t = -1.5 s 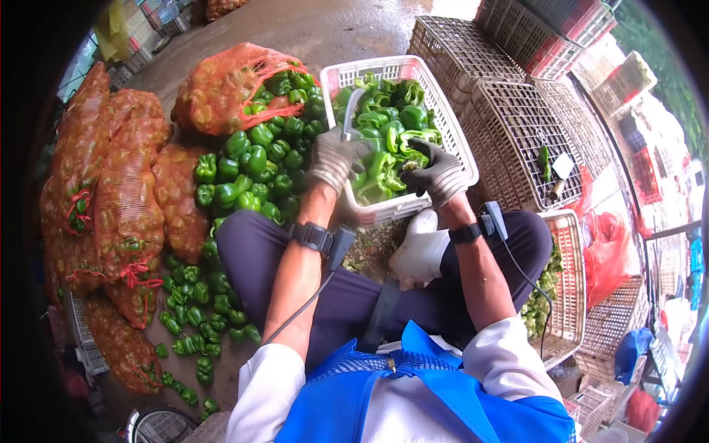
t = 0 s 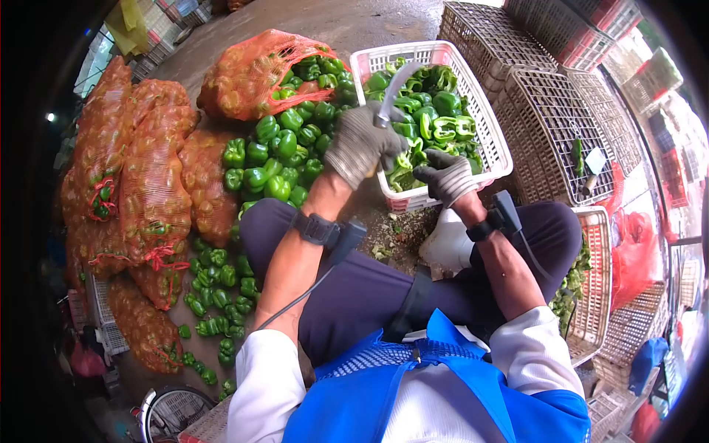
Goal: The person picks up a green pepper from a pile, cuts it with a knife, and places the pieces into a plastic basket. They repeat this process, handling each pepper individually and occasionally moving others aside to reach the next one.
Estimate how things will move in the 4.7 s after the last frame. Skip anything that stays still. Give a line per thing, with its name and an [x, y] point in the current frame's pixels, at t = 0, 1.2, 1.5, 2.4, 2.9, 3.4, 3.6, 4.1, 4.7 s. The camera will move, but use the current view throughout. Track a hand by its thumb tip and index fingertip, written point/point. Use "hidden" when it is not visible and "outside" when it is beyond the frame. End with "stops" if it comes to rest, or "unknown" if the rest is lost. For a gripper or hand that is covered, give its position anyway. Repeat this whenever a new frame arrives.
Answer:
curved knife with wooden handle: [385, 109] [399, 144] [404, 159] [371, 138] [353, 128] [229, 144] [217, 161] [218, 159] [239, 147]
green bell pepper: [412, 162] [417, 160] [429, 153] [435, 144] hidden hidden hidden hidden hidden
left hand: [403, 144]/[400, 125] [419, 148]/[411, 153] [414, 171]/[402, 160] [407, 178]/[399, 172] [360, 155]/[349, 140] [249, 144]/[243, 141] [237, 160]/[227, 158] [235, 161]/[230, 156] [259, 151]/[249, 150]
right hand: [415, 170]/[421, 155] [414, 169]/[416, 161] [430, 156]/[435, 148] [437, 146]/[445, 138] [614, 229]/[618, 223] [500, 123]/[496, 117] [359, 159]/[359, 160] [377, 174]/[376, 164] [332, 191]/[331, 191]

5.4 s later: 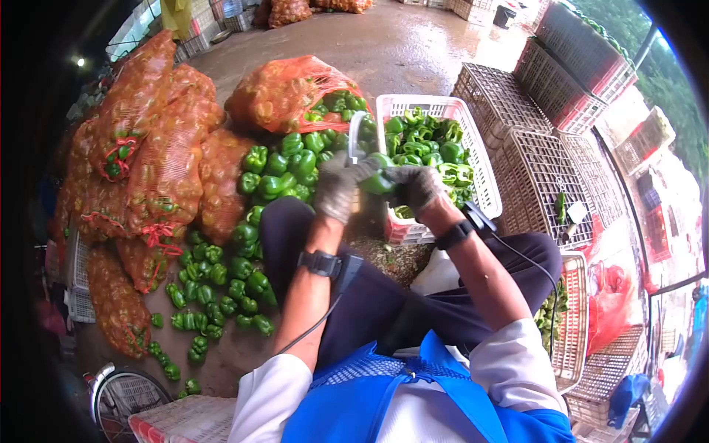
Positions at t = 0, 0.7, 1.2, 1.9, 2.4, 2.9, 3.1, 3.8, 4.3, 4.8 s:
curved knife with wooden handle: [353, 153] [397, 167] [403, 153] [439, 171] [442, 189] [444, 193] [446, 192] [441, 191] [438, 190] [426, 171]
green bell pepper: [379, 175] [422, 195] [419, 191] [450, 178] [459, 177] [453, 187] [451, 192] [448, 184] stops
left hand: [371, 159]/[368, 157] [410, 171]/[411, 178] [414, 165]/[411, 167] [443, 192]/[434, 179] [441, 205]/[434, 191] [448, 207]/[431, 197] [455, 209]/[434, 201] [434, 205]/[423, 202] [433, 212]/[422, 207] [431, 195]/[428, 193]
right hand: [388, 174]/[386, 175] [431, 194]/[421, 175] [431, 195]/[422, 183] [469, 172]/[452, 166] [470, 176]/[460, 168] [458, 186]/[454, 181] [458, 188]/[457, 185] [458, 185]/[455, 177] [460, 185]/[458, 184] [459, 185]/[459, 174]

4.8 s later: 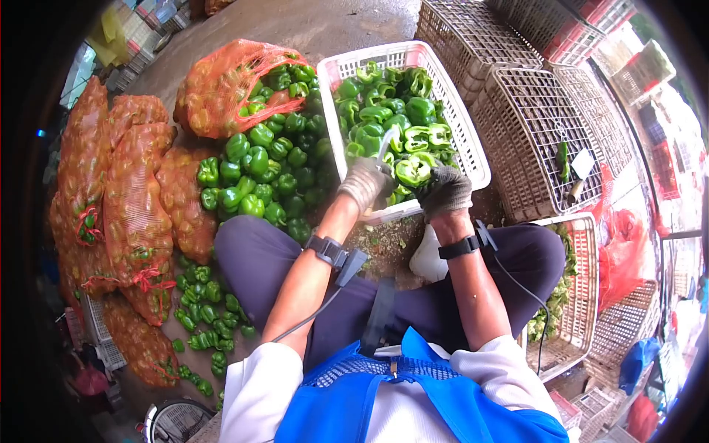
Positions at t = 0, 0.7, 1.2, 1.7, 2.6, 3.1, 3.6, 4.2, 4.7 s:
curved knife with wooden handle: [382, 153] [375, 156] [386, 157] [373, 162] [330, 143] [169, 187] [181, 217] [180, 199] [184, 193]
green bell pepper: [413, 171] [398, 175] [405, 181] [397, 171] hidden hidden hidden hidden hidden
left hand: [393, 183]/[389, 180] [396, 166]/[390, 171] [404, 174]/[396, 174] [393, 169]/[394, 173] [354, 137]/[351, 132] [194, 182]/[189, 170] [196, 222]/[190, 208] [194, 199]/[188, 192] [197, 196]/[194, 188]
right hand: [424, 171]/[423, 154] [405, 169]/[402, 165] [400, 174]/[401, 171] [392, 184]/[405, 159] [514, 164]/[500, 153] [614, 275]/[615, 271] [297, 169]/[298, 163] [309, 152]/[313, 150] [250, 146]/[243, 146]

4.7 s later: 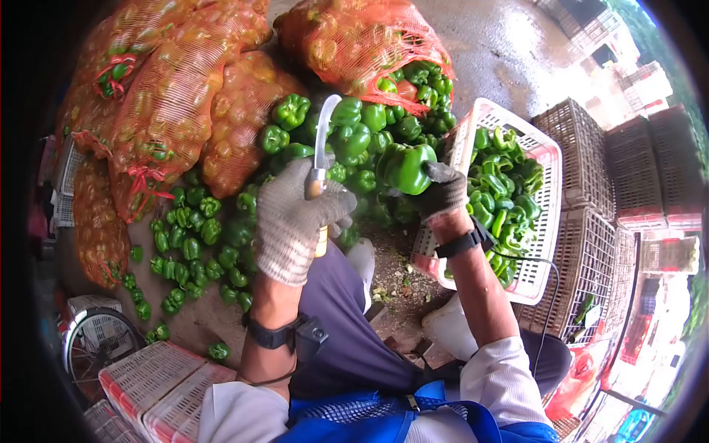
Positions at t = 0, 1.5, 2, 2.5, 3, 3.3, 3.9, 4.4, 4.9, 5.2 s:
curved knife with wooden handle: [319, 166] [491, 294] [493, 282] [516, 272] [539, 261] [541, 257] [534, 263] [519, 261] [518, 246] [508, 238]
green bell pepper: [407, 168] [517, 290] [517, 281] [534, 275] [551, 283] [547, 283] [531, 280] [517, 277] stops
left hand: [351, 197]/[335, 167] [480, 315]/[473, 300] [484, 296]/[474, 291] [499, 278]/[491, 268] [548, 269]/[539, 271] [549, 275]/[545, 274] [536, 285]/[525, 273] [517, 278]/[515, 258] [509, 271]/[509, 253] [505, 264]/[505, 247]
right hand: [426, 166]/[406, 150] [519, 300]/[519, 278] [507, 296]/[524, 273] [527, 287]/[541, 267] [548, 297]/[554, 268] [559, 298]/[550, 270] [537, 274]/[530, 271] [506, 272]/[505, 280] [508, 284]/[507, 291] [512, 283]/[508, 285]

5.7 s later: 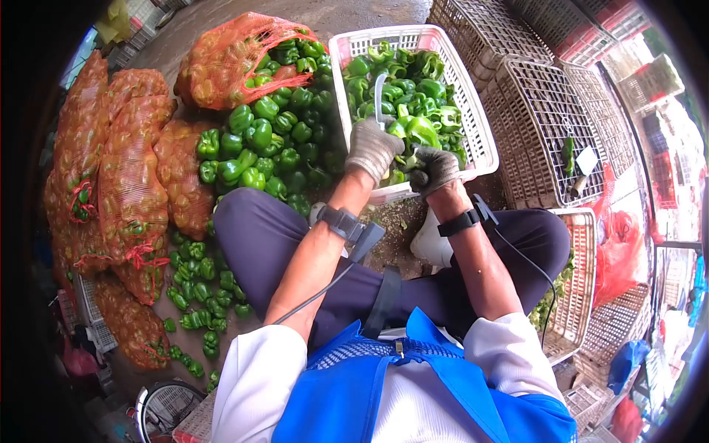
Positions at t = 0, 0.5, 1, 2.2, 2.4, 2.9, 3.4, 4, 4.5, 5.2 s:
curved knife with wooden handle: [379, 114] [359, 106] [377, 101] [377, 129] [379, 127] [366, 109] [356, 80] [208, 119] [239, 104] [296, 94]
green bell pepper: [418, 136] [407, 132] [436, 142] [404, 166] [414, 152] [394, 138] hidden hidden hidden hidden
large green bell pepper: hidden hidden hidden hidden hidden hidden hidden hidden [237, 123] [332, 113]
left hand: [400, 140]/[393, 125] [392, 122]/[387, 116] [406, 113]/[396, 111] [404, 148]/[401, 134] [411, 145]/[408, 130] [399, 120]/[396, 107] [373, 113]/[364, 83] [226, 126]/[215, 127] [246, 108]/[232, 113] [321, 127]/[323, 81]
right hand: [417, 145]/[414, 149] [430, 133]/[416, 132] [452, 135]/[436, 131] [414, 149]/[411, 158] [424, 142]/[423, 155] [440, 135]/[428, 132] [617, 199]/[617, 183] [559, 166]/[558, 153] [360, 158]/[359, 159] [378, 101]/[332, 132]

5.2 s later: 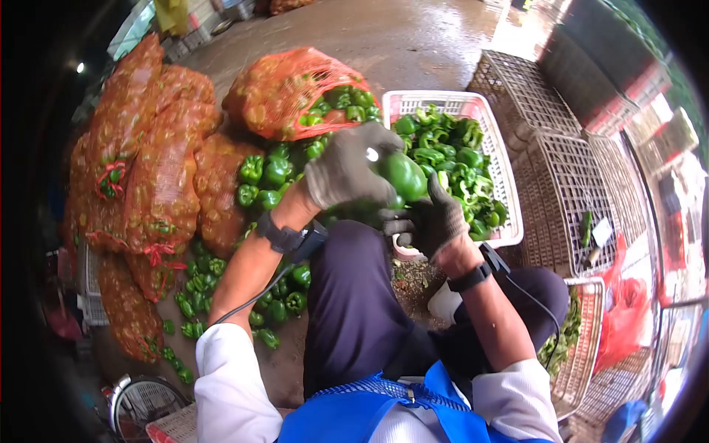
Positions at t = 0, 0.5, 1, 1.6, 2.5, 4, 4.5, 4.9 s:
curved knife with wooden handle: [371, 155] [443, 190] [417, 221] [434, 232] [440, 215] [442, 197] [443, 215] [436, 211]
large green bell pepper: [400, 179] [489, 204] [440, 221] [456, 222] [464, 210] [462, 216] [461, 222] [452, 221]
left hand: [388, 190]/[396, 148] [476, 238]/[461, 188] [435, 246]/[426, 204] [427, 245]/[422, 238] [436, 235]/[428, 235] [457, 216]/[447, 215] [457, 230]/[441, 222] [449, 226]/[434, 212]
right hand: [438, 174]/[392, 194] [498, 230]/[488, 180] [461, 224]/[446, 201] [456, 228]/[458, 214] [465, 222]/[472, 209] [467, 216]/[462, 214] [461, 221]/[459, 219] [441, 229]/[441, 225]

